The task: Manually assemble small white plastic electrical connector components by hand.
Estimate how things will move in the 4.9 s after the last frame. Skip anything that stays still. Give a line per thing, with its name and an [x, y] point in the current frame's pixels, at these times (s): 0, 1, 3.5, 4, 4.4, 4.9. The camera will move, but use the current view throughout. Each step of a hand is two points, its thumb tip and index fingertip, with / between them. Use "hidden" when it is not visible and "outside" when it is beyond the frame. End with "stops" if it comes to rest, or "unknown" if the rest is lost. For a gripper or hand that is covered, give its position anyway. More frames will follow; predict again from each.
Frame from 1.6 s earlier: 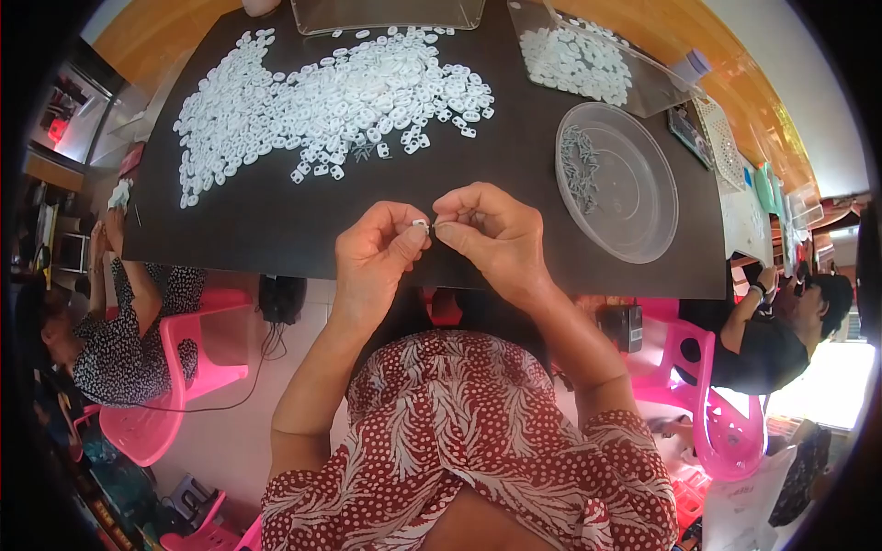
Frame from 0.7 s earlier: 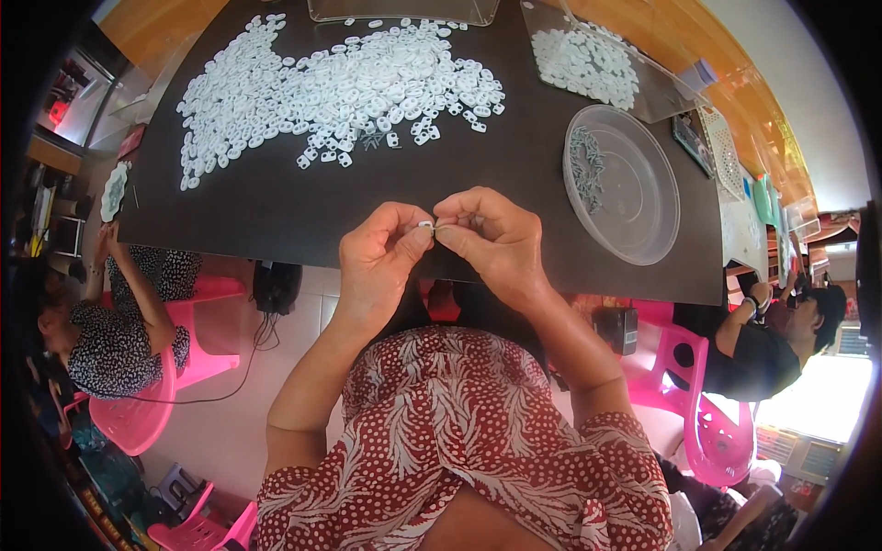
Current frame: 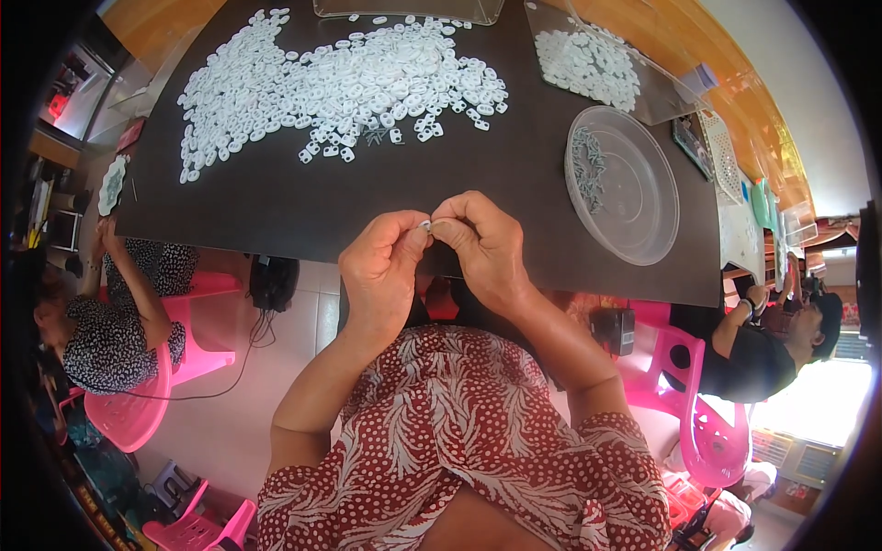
small white plastic insert: [425, 225] [412, 219] hidden [397, 195] [402, 205] [403, 213]
tiny metal spring: [431, 225] hidden hidden [407, 192] [412, 199] [411, 209]
white oval plastic housing: hidden hidden hidden [448, 141] [424, 189] [418, 198]
right hand: [440, 225]/[442, 224] [425, 217]/[428, 221] [461, 119]/[465, 117] [452, 148]/[452, 136] [435, 187]/[426, 177] [427, 195]/[419, 186]

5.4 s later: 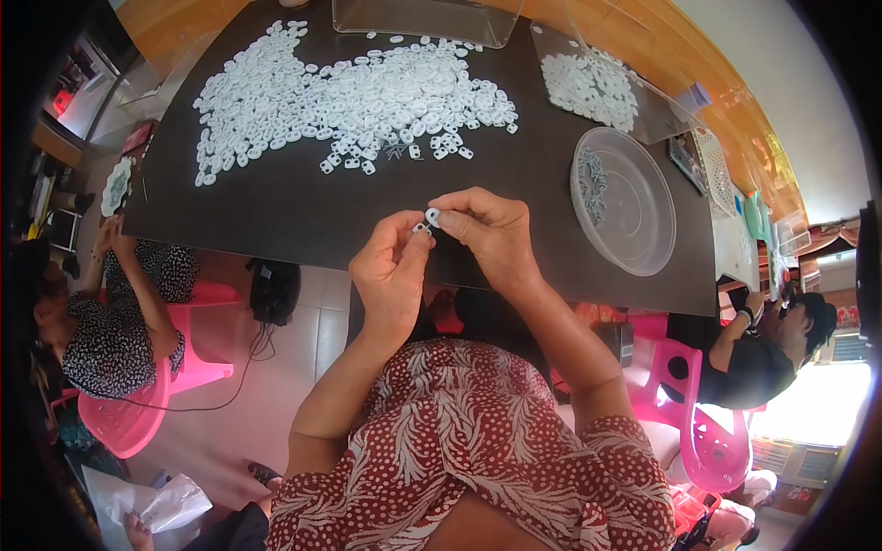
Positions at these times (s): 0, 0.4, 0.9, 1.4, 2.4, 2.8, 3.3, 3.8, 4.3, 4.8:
small white plastic insert: [420, 229] [424, 230] [430, 230] [430, 229] [422, 241] [417, 243] [412, 247] [412, 252] [416, 238] hidden
white oval plastic housing: [433, 216] [429, 222] [431, 222] [428, 221] [421, 231] [416, 236] [411, 239] [411, 247] [416, 235] hidden
left hand: [421, 233]/[422, 218] [425, 235]/[420, 213] [425, 228]/[425, 207] [418, 224]/[420, 208] [407, 237]/[411, 217] [397, 240]/[407, 223] [391, 245]/[399, 229] [392, 250]/[403, 244] [395, 239]/[407, 223] [405, 211]/[405, 196]
right hand: [442, 216]/[436, 207] [442, 225]/[435, 212] [444, 227]/[438, 215] [439, 239]/[436, 215] [426, 250]/[432, 222] [422, 249]/[427, 226] [411, 253]/[422, 227] [410, 254]/[421, 232] [425, 242]/[430, 225] [639, 63]/[645, 52]

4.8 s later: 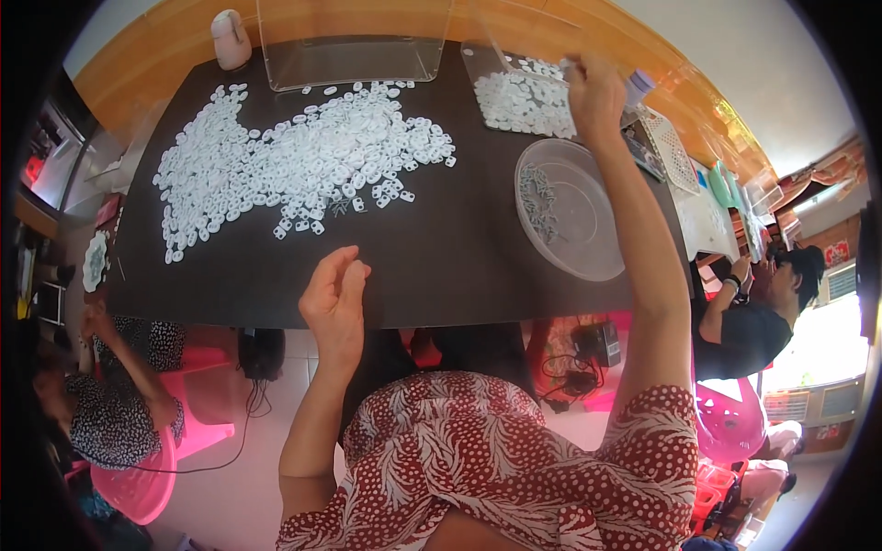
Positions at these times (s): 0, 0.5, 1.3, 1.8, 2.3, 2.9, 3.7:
small white plastic insert: [407, 196] [413, 205] [424, 220] [395, 249] [373, 262] [350, 265] [349, 267]
left hand: [355, 266]/[353, 251] [402, 209]/[409, 196] [419, 223]/[418, 206] [396, 259]/[386, 235] [369, 266]/[369, 257] [343, 264]/[345, 260] [343, 267]/[346, 262]
right hand: [563, 68]/[568, 55] [460, 148]/[454, 140] [449, 213]/[447, 205] [409, 241]/[406, 247] [388, 263]/[389, 267] [374, 212]/[374, 206] [383, 244]/[387, 238]

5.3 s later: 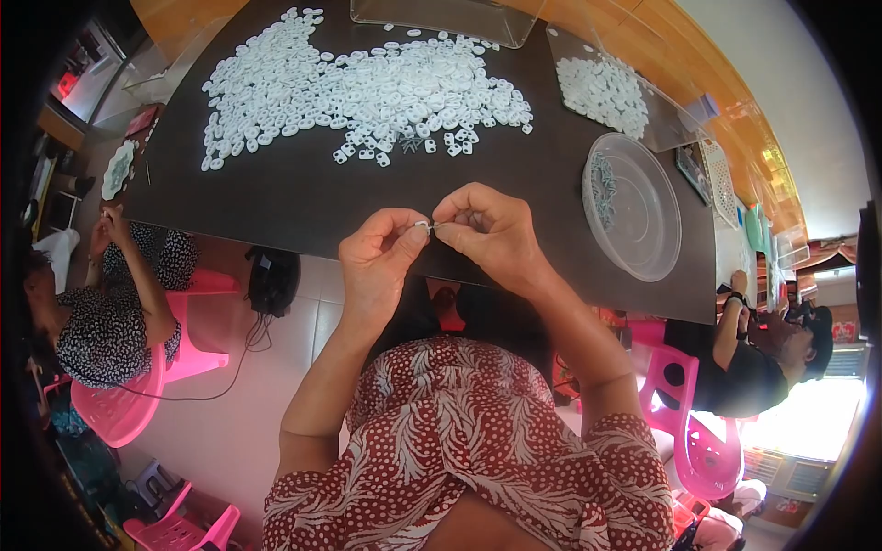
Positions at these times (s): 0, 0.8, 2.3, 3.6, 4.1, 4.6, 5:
small white plastic insert: [422, 223] [426, 226] [423, 201] [432, 204] [409, 200] [424, 207] [423, 212]
tiny metal spring: [431, 226] [433, 225] [431, 198] [441, 201] [418, 197] [431, 203] [430, 206]
white oval plastic housing: hidden hidden hidden hidden [439, 176] [452, 198] [447, 199]
left hand: [424, 227]/[425, 220] [423, 231]/[426, 225] [416, 201]/[420, 196] [424, 203]/[431, 194] [400, 198]/[406, 194] [414, 206]/[421, 199] [412, 211]/[416, 198]
right hand: [441, 228]/[442, 220] [442, 226]/[442, 221] [569, 426]/[548, 409] [447, 119]/[447, 116] [448, 176]/[438, 160] [457, 197]/[449, 188] [456, 203]/[446, 189]

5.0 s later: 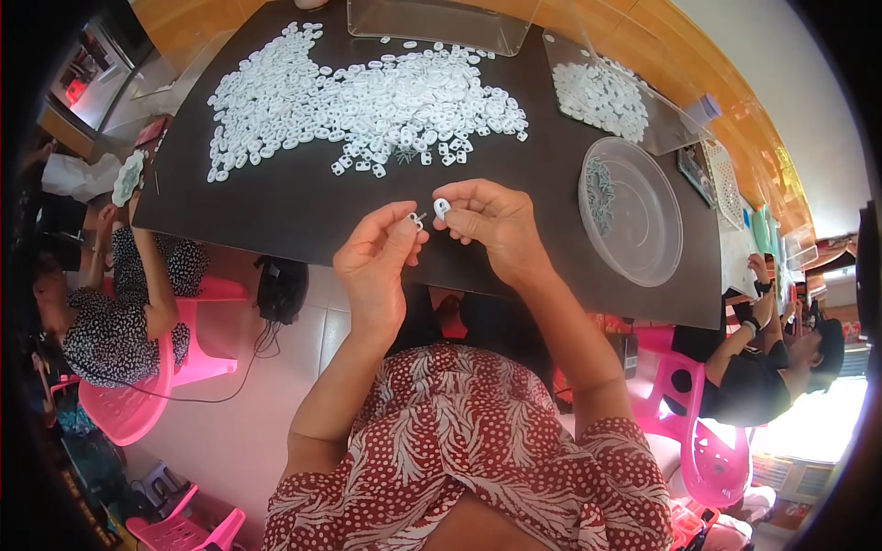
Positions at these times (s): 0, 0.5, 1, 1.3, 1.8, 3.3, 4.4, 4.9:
small white plastic insert: [416, 220] [418, 226] [421, 229] [420, 229] [421, 230] [423, 231] stops
white oval plastic housing: [441, 208] [440, 210] [432, 214] [430, 217] [427, 222] [422, 223] [429, 229] [429, 227]
left hand: [406, 220]/[410, 208] [416, 231]/[415, 213] stops
right hand: [449, 212]/[440, 198] [447, 216]/[441, 202] [441, 215]/[438, 207] [437, 219]/[435, 210] [437, 225]/[431, 217] [432, 241]/[429, 215] [437, 242]/[437, 218] [435, 241]/[437, 215]

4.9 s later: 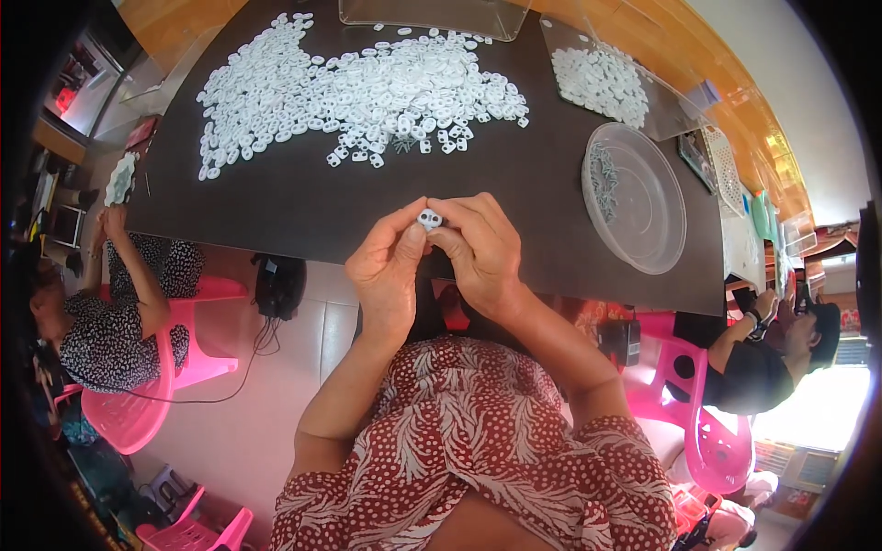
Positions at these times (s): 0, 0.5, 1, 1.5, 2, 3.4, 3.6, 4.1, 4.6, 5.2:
small white plastic insert: [429, 226] [426, 229] [421, 236] [426, 236] [430, 245] [425, 253] [422, 252] [446, 228] hidden hidden
white oval plastic housing: [430, 218] [426, 221] [421, 227] [426, 230] [431, 240] [425, 248] [422, 249] [446, 225] hidden hidden
left hand: [421, 225]/[421, 203] [415, 232]/[418, 206] [408, 238]/[409, 211] [411, 242]/[412, 214] [421, 249]/[421, 224] [412, 259]/[415, 235] [410, 260]/[415, 237] [429, 236]/[430, 203] [424, 196]/[420, 179] [431, 197]/[429, 182]
right hand: [437, 232]/[438, 205] [429, 233]/[436, 210] [422, 242]/[429, 219] [422, 239]/[432, 218] [426, 244]/[440, 223] [421, 253]/[433, 229] [420, 255]/[429, 233] [456, 231]/[460, 217] [664, 65]/[670, 56] [519, 124]/[522, 118]

